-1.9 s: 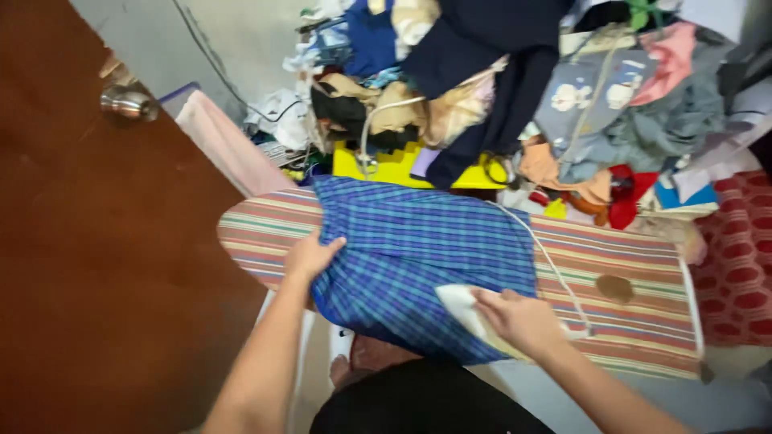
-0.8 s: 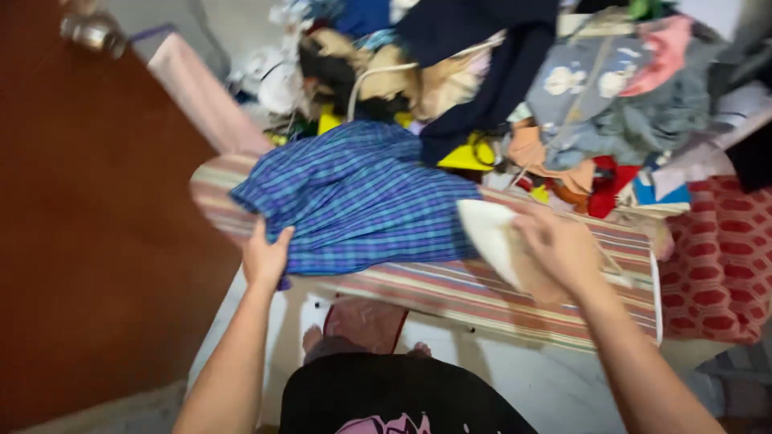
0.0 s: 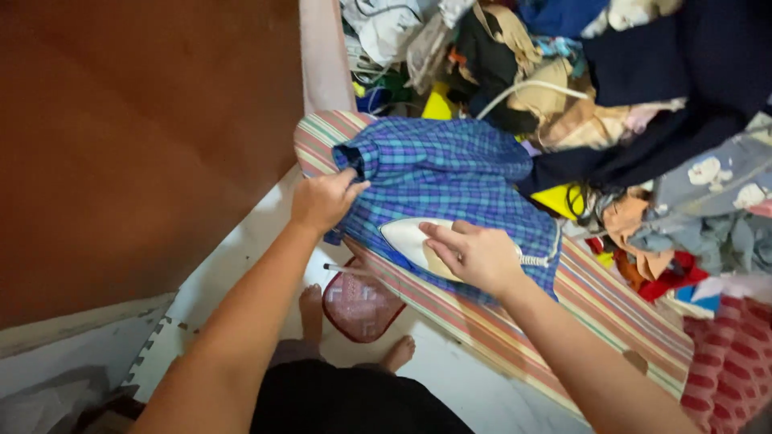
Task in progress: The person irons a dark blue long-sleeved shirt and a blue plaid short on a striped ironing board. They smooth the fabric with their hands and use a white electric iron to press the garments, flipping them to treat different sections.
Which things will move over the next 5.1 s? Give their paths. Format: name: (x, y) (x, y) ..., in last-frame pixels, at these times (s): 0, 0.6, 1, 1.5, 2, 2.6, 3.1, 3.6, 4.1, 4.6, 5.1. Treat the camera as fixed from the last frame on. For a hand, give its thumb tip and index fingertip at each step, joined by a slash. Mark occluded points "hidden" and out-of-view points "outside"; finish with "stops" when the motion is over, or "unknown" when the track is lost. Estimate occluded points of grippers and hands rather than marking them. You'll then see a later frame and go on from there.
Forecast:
blue plaid shorts: (444, 193) (438, 205) (442, 200) (430, 204) (438, 208) (435, 206) (435, 198) (446, 198) (445, 230) (515, 279) (767, 412)
white electric iron: (437, 248) (518, 288) (493, 275) (476, 271) (543, 299) (534, 286) (483, 272) (408, 232) (550, 307) (592, 375) outside
left hand: (369, 184)/(351, 180) (366, 180)/(346, 185) (367, 178)/(345, 182) (357, 177)/(336, 181) (357, 179)/(340, 180) (356, 180)/(339, 183) (354, 177)/(336, 183) (350, 175)/(335, 178) (378, 183)/(351, 170) (561, 168)/(550, 197) outside
right hand: (428, 247)/(421, 231) (521, 266)/(525, 251) (491, 258)/(493, 240) (479, 244)/(485, 230) (559, 272)/(562, 266) (548, 258)/(554, 248) (488, 264)/(488, 247) (396, 225)/(398, 211) (564, 277)/(568, 268) (644, 369)/(635, 359) outside

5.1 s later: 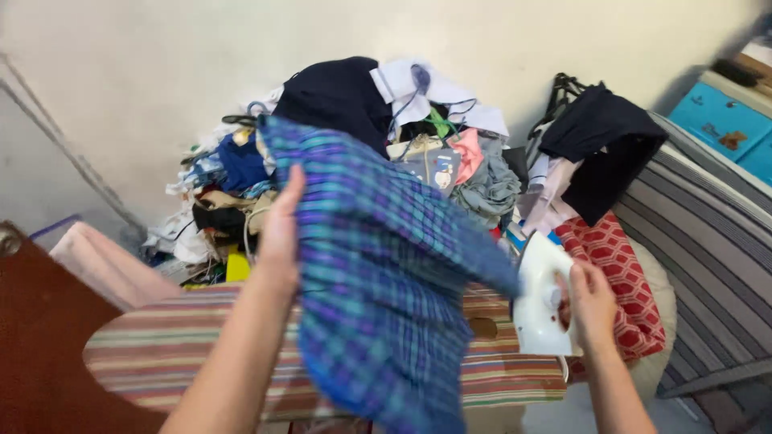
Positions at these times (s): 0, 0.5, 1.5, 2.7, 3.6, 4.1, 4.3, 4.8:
blue plaid shorts: (380, 271) (330, 353) (271, 343) (284, 329) (271, 339) (287, 349) (288, 343) (301, 342)
white electric iron: (545, 299) (472, 279) (289, 308) (341, 295) (321, 294) (263, 297) (278, 295) (398, 291)
left hand: (299, 164)/(344, 173) (235, 333)/(226, 331) (212, 299)/(204, 310) (209, 279)/(204, 284) (203, 313)/(197, 325) stops
right hand: (575, 269)/(572, 263) (470, 247)/(469, 238) (279, 297)/(277, 287) (341, 276)/(342, 265) (312, 271)/(313, 260) (249, 285)/(253, 278) (264, 279)/(267, 272) (391, 274)/(391, 266)

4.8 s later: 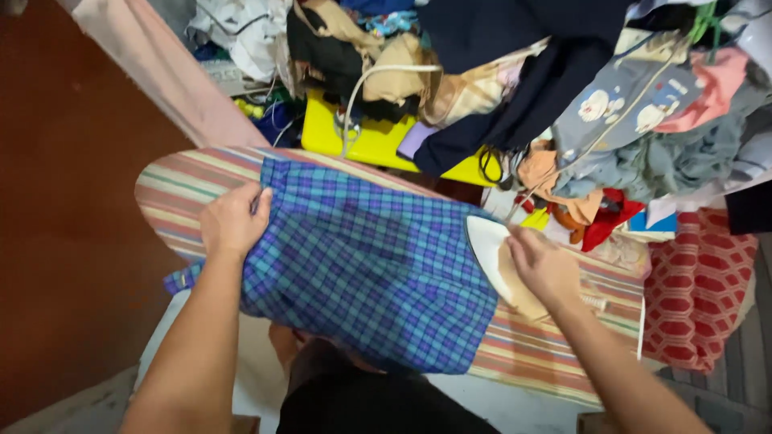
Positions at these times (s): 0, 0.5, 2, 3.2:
white electric iron: (507, 265) (381, 226) (433, 261) (490, 297)
right hand: (509, 242)/(510, 230) (371, 206)/(368, 192) (433, 258)/(427, 241) (507, 263)/(516, 259)

